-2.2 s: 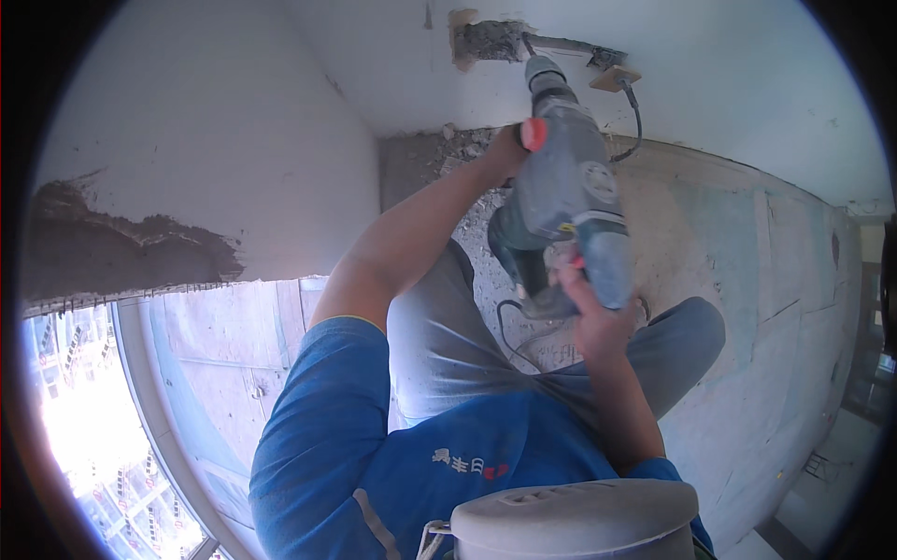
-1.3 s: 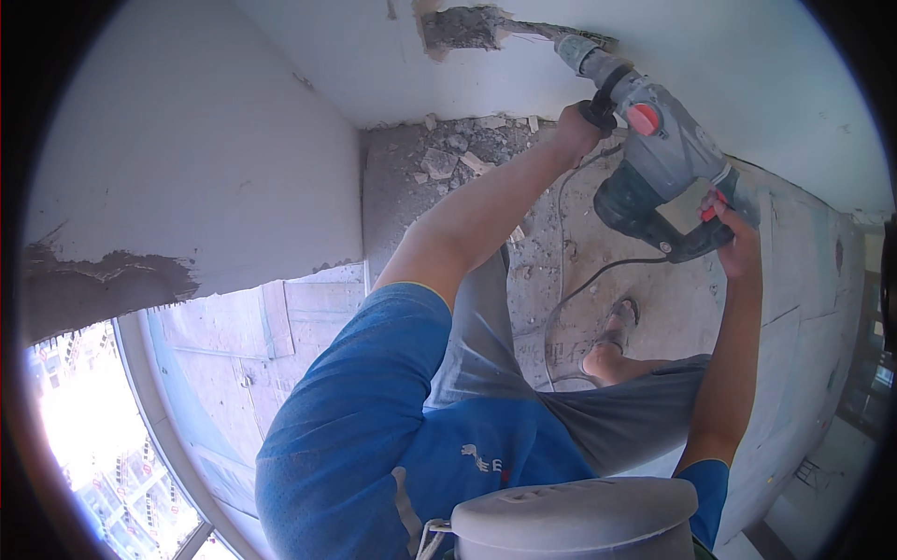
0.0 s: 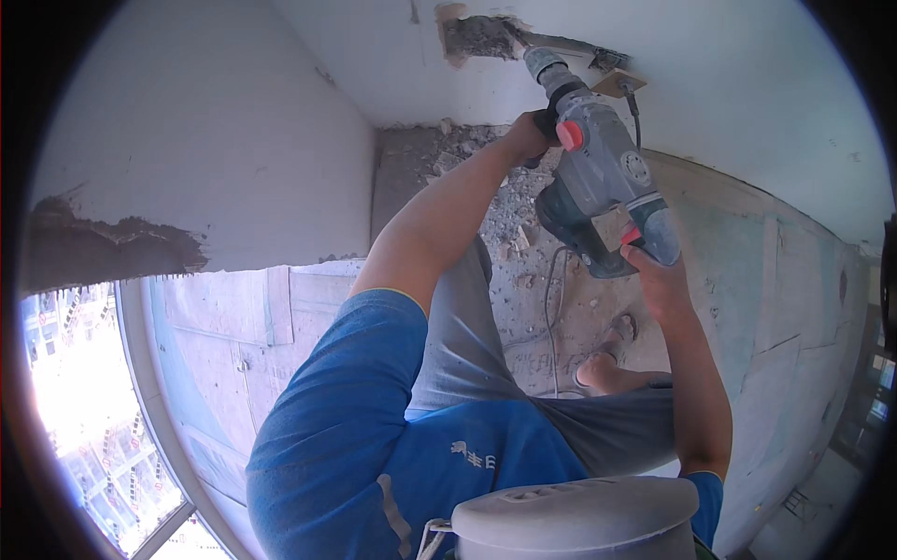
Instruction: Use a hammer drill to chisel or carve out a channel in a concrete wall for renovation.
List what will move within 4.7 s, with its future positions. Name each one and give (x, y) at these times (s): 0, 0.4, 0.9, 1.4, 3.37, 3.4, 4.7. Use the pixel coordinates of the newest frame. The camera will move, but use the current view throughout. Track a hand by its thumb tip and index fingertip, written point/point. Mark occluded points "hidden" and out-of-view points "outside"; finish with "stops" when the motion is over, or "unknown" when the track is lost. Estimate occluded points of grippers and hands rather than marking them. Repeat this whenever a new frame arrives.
gray and green corded hammer drill: (603, 171) (599, 204) (575, 195) (582, 200) (519, 141) (517, 134) (376, 65)
left hand: (566, 143)/(562, 125) (564, 170)/(566, 148) (544, 148)/(539, 137) (552, 160)/(557, 145) (529, 129)/(544, 124) (532, 123)/(546, 119) (501, 66)/(490, 72)
right hand: (627, 251)/(631, 231) (607, 293)/(618, 265) (587, 267)/(600, 246) (578, 297)/(589, 272) (454, 242)/(481, 197) (449, 236)/(476, 190) (237, 146)/(266, 148)

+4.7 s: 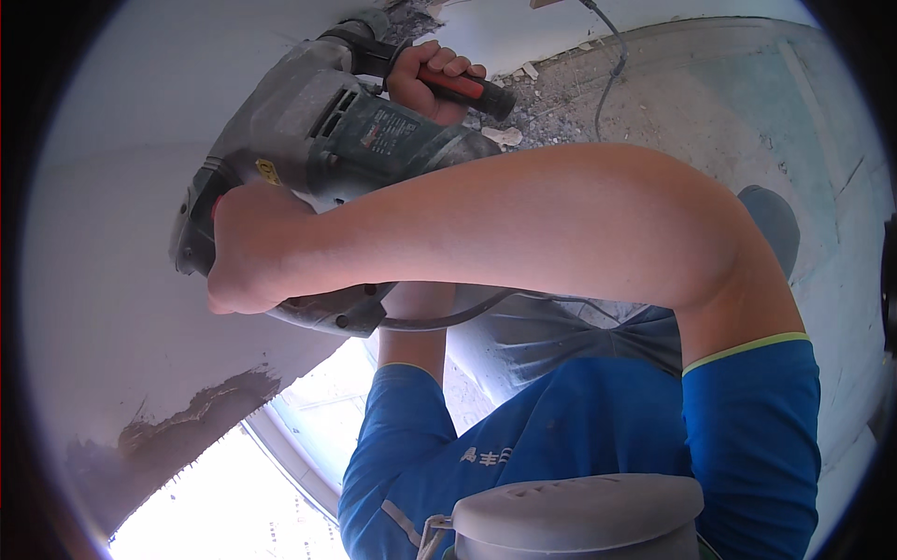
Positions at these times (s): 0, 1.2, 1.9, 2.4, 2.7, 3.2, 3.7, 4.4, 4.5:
gray and green corded hammer drill: (306, 140) (290, 149) (308, 143) (290, 142) (314, 116) (546, 137) (535, 156) (577, 94) (566, 104)
left hand: (428, 48)/(422, 61) (432, 57)/(424, 73) (445, 62)/(433, 78) (431, 62)/(420, 76) (436, 58)/(426, 71) (509, 90)/(517, 80) (501, 103)/(500, 94) (523, 68)/(525, 65) (521, 74)/(523, 71)
right hand: (241, 294)/(266, 274) (223, 284)/(250, 259) (226, 295)/(254, 264) (216, 279)/(245, 257) (214, 278)/(246, 249) (554, 287)/(543, 239) (544, 306)/(542, 276) (622, 165)/(610, 139) (621, 177)/(612, 148)

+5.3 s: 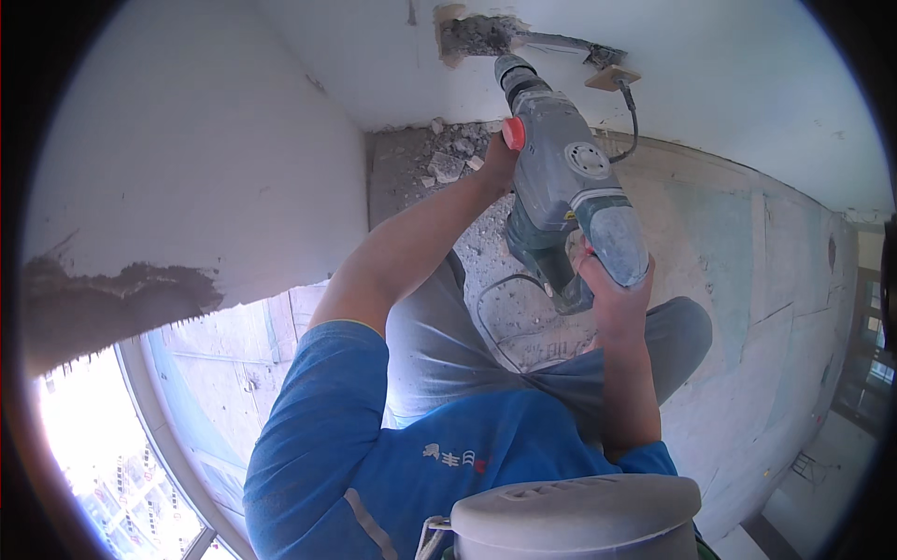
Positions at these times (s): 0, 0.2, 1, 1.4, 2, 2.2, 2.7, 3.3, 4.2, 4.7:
gray and green corded hammer drill: (566, 171) (568, 158) (572, 149) (554, 159) (573, 167) (543, 154) (555, 164) (564, 146) (595, 141) (539, 119)
right hand: (580, 254)/(590, 242) (584, 233)/(592, 218) (592, 226)/(597, 209) (574, 251)/(581, 234) (592, 254)/(599, 237) (559, 246)/(570, 227) (579, 267)/(590, 239) (594, 231)/(602, 197) (640, 225)/(654, 180) (567, 205)/(586, 157)

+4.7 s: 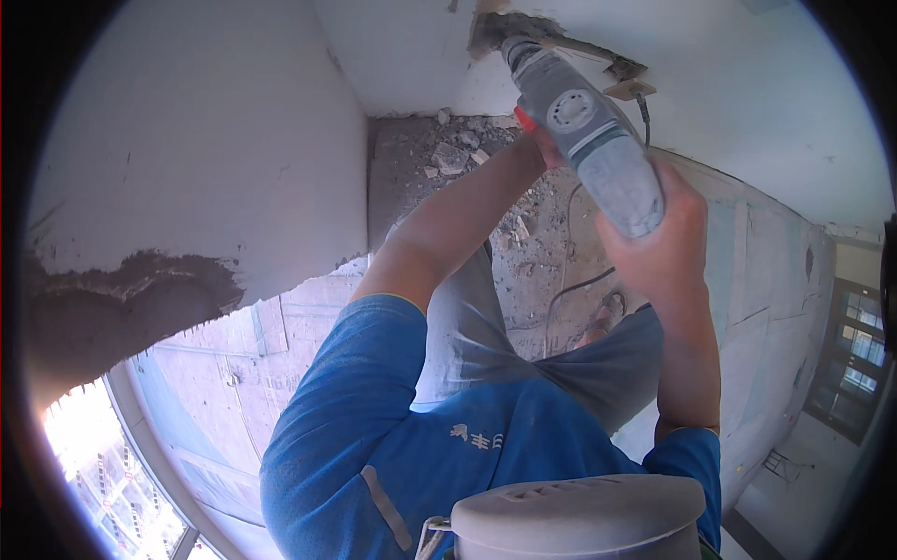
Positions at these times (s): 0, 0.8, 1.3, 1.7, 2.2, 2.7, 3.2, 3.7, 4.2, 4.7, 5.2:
gray and green corded hammer drill: (579, 126) (568, 166) (562, 171) (583, 165) (595, 153) (613, 152) (630, 141) (577, 163) (521, 169) (626, 172) (624, 121)
left hand: (588, 103)/(603, 105) (555, 117)/(569, 121) (542, 108)/(558, 116) (560, 123)/(573, 126) (563, 141)/(568, 127) (572, 142)/(574, 124) (569, 133)/(568, 133) (545, 127)/(551, 117) (510, 118)/(525, 123) (588, 141)/(587, 117) (597, 103)/(600, 85)
right hand: (614, 212)/(636, 172) (585, 250)/(607, 220) (570, 254)/(594, 226) (612, 252)/(626, 230) (643, 226)/(650, 212) (683, 211)/(675, 187) (712, 176)/(694, 152) (612, 237)/(625, 211) (540, 262)/(568, 228) (668, 257)/(669, 241) (692, 183)/(697, 157)

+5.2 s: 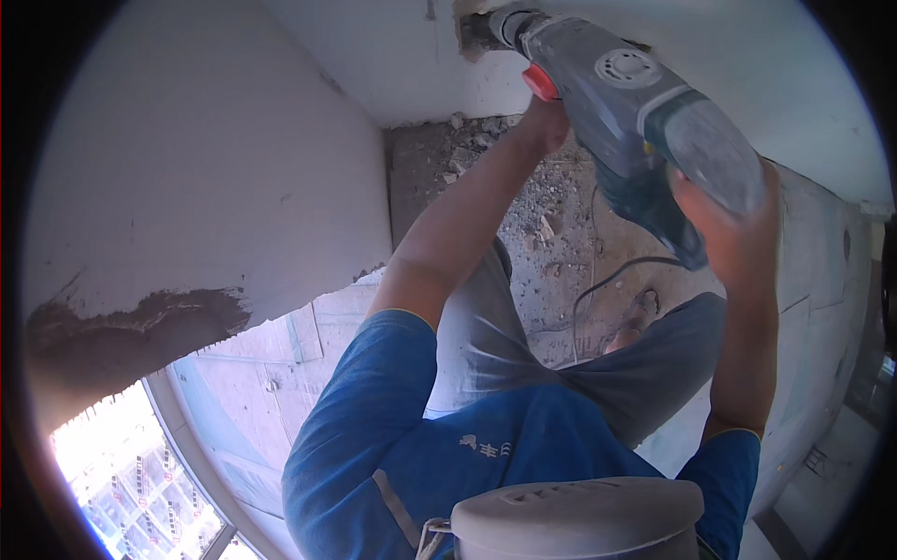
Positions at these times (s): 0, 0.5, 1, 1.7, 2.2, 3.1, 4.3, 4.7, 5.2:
gray and green corded hammer drill: (619, 105) (632, 143) (634, 98) (645, 83) (623, 148) (606, 139) (646, 59) (639, 140) (603, 97)
left hand: (595, 88)/(598, 69) (604, 111)/(614, 97) (613, 86)/(616, 70) (609, 74)/(612, 64) (594, 114)/(601, 95) (587, 118)/(596, 102) (622, 60)/(625, 41) (634, 121)/(646, 105) (612, 74)/(632, 69)
right hand: (694, 169)/(698, 136) (685, 245)/(695, 214) (713, 158)/(719, 132) (704, 114)/(702, 88) (670, 237)/(672, 216) (645, 230)/(652, 202) (684, 83)/(698, 43) (690, 234)/(693, 189) (669, 183)/(659, 130)

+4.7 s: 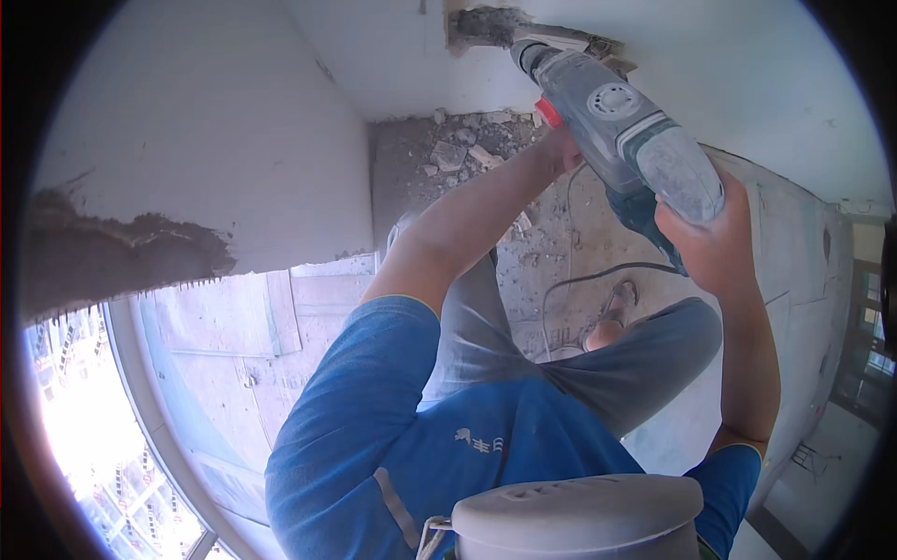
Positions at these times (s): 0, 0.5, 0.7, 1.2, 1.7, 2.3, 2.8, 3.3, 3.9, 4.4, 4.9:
gray and green corded hammer drill: (614, 123) (581, 85) (585, 72) (579, 96) (584, 119) (549, 127) (599, 106) (594, 90) (596, 82) (598, 107) (627, 95)
left hand: (611, 111)/(622, 97) (591, 69)/(609, 65) (594, 65)/(613, 60) (591, 70)/(616, 69) (568, 94)/(586, 94) (556, 105)/(567, 104) (591, 90)/(608, 83) (583, 71)/(601, 61) (601, 68)/(628, 65) (605, 83)/(623, 77) (611, 80)/(617, 73)
right hand: (663, 196)/(663, 157) (640, 145)/(630, 102) (629, 123)/(617, 82) (621, 165)/(619, 119) (614, 204)/(623, 162) (584, 201)/(595, 162) (651, 175)/(652, 126) (623, 150)/(619, 106) (638, 134)/(638, 96) (642, 177)/(642, 137) (689, 147)/(689, 116)

